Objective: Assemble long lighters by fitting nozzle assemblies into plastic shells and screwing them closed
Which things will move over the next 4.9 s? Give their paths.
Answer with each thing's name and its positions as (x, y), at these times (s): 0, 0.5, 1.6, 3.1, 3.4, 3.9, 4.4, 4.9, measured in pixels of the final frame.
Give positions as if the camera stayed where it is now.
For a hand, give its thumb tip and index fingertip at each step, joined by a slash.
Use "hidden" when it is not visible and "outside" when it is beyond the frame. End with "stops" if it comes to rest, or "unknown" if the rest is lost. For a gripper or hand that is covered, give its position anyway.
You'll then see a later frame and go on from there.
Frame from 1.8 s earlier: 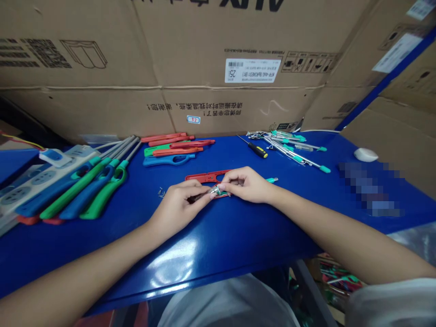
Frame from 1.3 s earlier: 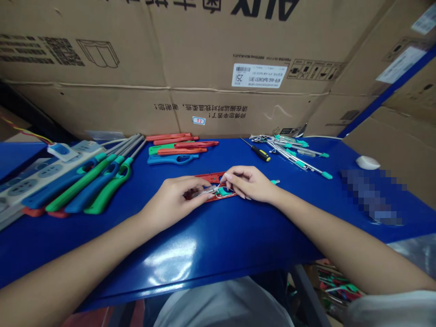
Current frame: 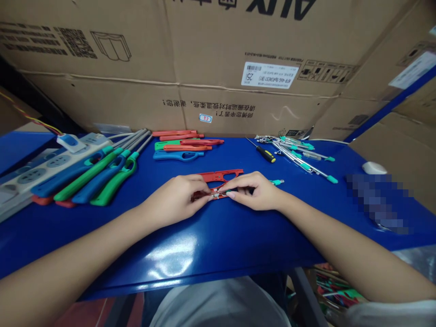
red lighter shell half with trigger and internals: (217, 195) (217, 197) (219, 195) (221, 192) stops
red lighter shell cover half: (217, 175) (217, 175) (217, 175) (218, 175) (225, 166) (227, 184) (224, 189) (224, 189)
nozzle assembly with teal tip: (274, 183) (272, 181) (274, 180) (251, 190) (253, 190) (263, 187) hidden hidden
left hand: (213, 196)/(214, 198) (215, 198)/(216, 200) (215, 198)/(216, 197) (210, 196)/(211, 193) (207, 184)/(212, 175) (211, 192)/(216, 183) (210, 196)/(213, 191) (210, 197)/(211, 192)
right hand: (229, 196)/(218, 193) (229, 198)/(220, 195) (229, 192)/(221, 190) (244, 174)/(234, 175) (240, 174)/(242, 174) (242, 179)/(238, 173) (238, 195)/(232, 184) (237, 195)/(230, 184)

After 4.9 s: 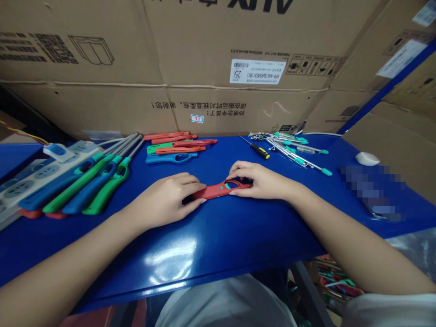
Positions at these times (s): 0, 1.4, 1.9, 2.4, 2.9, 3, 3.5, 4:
red lighter shell half with trigger and internals: (218, 194) (217, 189) (214, 185) (215, 190) (212, 189) (212, 189) (212, 187) (212, 181)
red lighter shell cover half: (218, 189) (217, 184) (214, 182) (215, 187) (212, 185) (212, 185) (212, 183) (212, 178)
nozzle assembly with teal tip: hidden hidden hidden hidden (269, 166) (267, 165) (273, 169) (282, 167)
left hand: (205, 198)/(206, 193) (208, 193)/(204, 191) (204, 192)/(199, 190) (210, 196)/(202, 198) (210, 197)/(211, 181) (210, 196)/(212, 183) (212, 197)/(214, 183) (207, 189)/(209, 181)
right hand: (232, 194)/(225, 184) (231, 189)/(235, 188) (233, 184)/(234, 181) (224, 192)/(226, 186) (227, 191)/(222, 182) (226, 194)/(218, 183) (228, 184)/(219, 183) (237, 179)/(231, 180)

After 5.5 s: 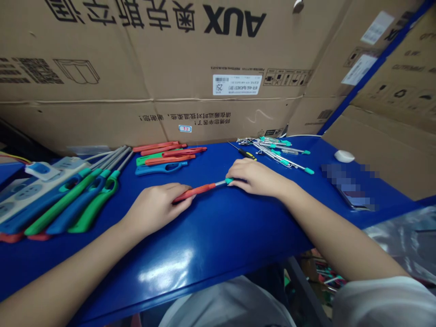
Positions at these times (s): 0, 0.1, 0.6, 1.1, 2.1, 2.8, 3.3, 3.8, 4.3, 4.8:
red lighter shell half with trigger and internals: (195, 193) (196, 193) (191, 199) (196, 202) hidden hidden hidden hidden hidden hidden
red lighter shell cover half: (195, 191) (195, 192) (190, 196) (195, 199) (206, 203) (215, 207) (210, 213) (209, 214) (210, 212) (211, 209)
metal tube with teal collar: (230, 181) (227, 182) (217, 192) (222, 192) (253, 193) (254, 192) (253, 187) stops
black and yellow screwdriver: (244, 153) (244, 153) (244, 153) (244, 153) (244, 153) (243, 155) (154, 201) (164, 202) (168, 197) (166, 193)
left hand: (191, 198)/(190, 196) (193, 198)/(192, 196) (199, 202)/(194, 207) (202, 208)/(204, 197) (202, 210)/(207, 191) (208, 219)/(215, 204) (210, 223)/(217, 209) stops
right hand: (229, 184)/(227, 184) (226, 185)/(224, 185) (217, 195)/(217, 191) (221, 196)/(223, 194) (234, 168)/(233, 153) (247, 160)/(246, 150) (204, 194)/(192, 185) (204, 196)/(193, 189) (203, 193)/(193, 186) (206, 188)/(196, 181)

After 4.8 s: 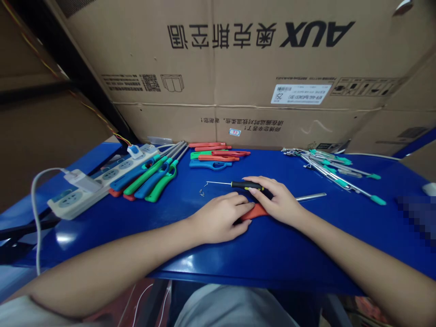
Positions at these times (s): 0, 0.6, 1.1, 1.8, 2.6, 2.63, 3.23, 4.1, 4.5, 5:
red lighter shell cover half: (255, 211) (264, 208) stops
metal tube with teal collar: (308, 197) (293, 202) (298, 201) stops
black and yellow screwdriver: (239, 184) (267, 173) (271, 178) (279, 176) (279, 178) (279, 178) (279, 177) (278, 178) (277, 175) (277, 166)
small metal screw: (206, 183) (229, 170) (240, 183) (242, 184) (245, 189) (245, 189) (246, 187) (246, 187) (242, 186) (245, 187)
left hand: (249, 223)/(256, 213) (256, 206)/(249, 188) (245, 185)/(244, 188) (244, 188)/(244, 185) (247, 190)/(245, 179) stops
right hand: (252, 190)/(242, 181) (282, 168)/(274, 171) (286, 171)/(279, 175) (294, 166)/(289, 170) (291, 165)/(287, 173) (291, 165)/(287, 173) (292, 166)/(288, 172) (291, 167)/(287, 173) (296, 155)/(285, 165) (287, 150)/(286, 138)

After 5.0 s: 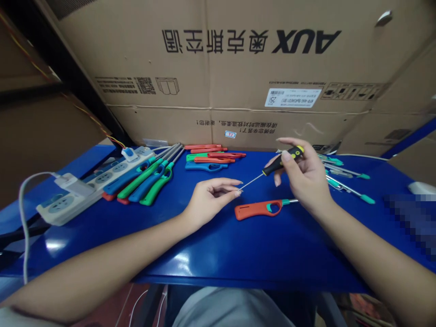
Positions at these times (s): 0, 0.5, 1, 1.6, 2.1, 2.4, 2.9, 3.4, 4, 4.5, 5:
metal tube with teal collar: (293, 201) (293, 201) (293, 201) (293, 201) (293, 201) (312, 198) (311, 199) (308, 199) (311, 199) (324, 200) (327, 201)
black and yellow screwdriver: (270, 168) (260, 171) (273, 160) (275, 161) (273, 172) (264, 178) (261, 180) (253, 179) (249, 179) (254, 178) (262, 181)
small metal screw: (240, 189) (245, 205) (243, 189) (242, 187) (246, 201) hidden hidden hidden hidden hidden hidden
left hand: (242, 194)/(240, 183) (248, 208)/(249, 196) (245, 195)/(242, 183) (243, 193)/(240, 182) (251, 212)/(248, 189) (243, 224)/(251, 201) (241, 221)/(251, 203) (241, 220)/(251, 208) (242, 220)/(251, 208) (247, 218)/(256, 206) (247, 219)/(256, 207)
right hand: (280, 153)/(279, 141) (248, 181)/(260, 150) (271, 150)/(291, 137) (275, 150)/(296, 135) (255, 178)/(281, 148) (246, 186)/(263, 157) (244, 189)/(261, 159) (243, 190)/(249, 156) (252, 180)/(241, 155) (248, 183)/(240, 160) (245, 182)/(245, 166)

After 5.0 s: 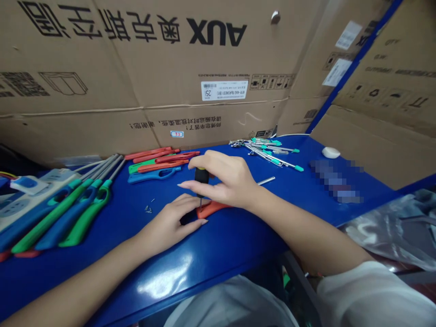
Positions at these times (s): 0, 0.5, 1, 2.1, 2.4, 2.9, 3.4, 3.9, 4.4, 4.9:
black and yellow screwdriver: (202, 180) (198, 181) (195, 182) (195, 183) (196, 183) (200, 186) (199, 194) (193, 188) (200, 184) (197, 187)
right hand: (180, 187)/(182, 168) (199, 169)/(176, 160) (193, 174)/(174, 162) (193, 175)/(176, 160) (203, 170)/(175, 158) (190, 193)/(180, 176) (195, 189)/(178, 177) (198, 181)/(170, 168) (189, 194)/(181, 172) (186, 194)/(184, 184)

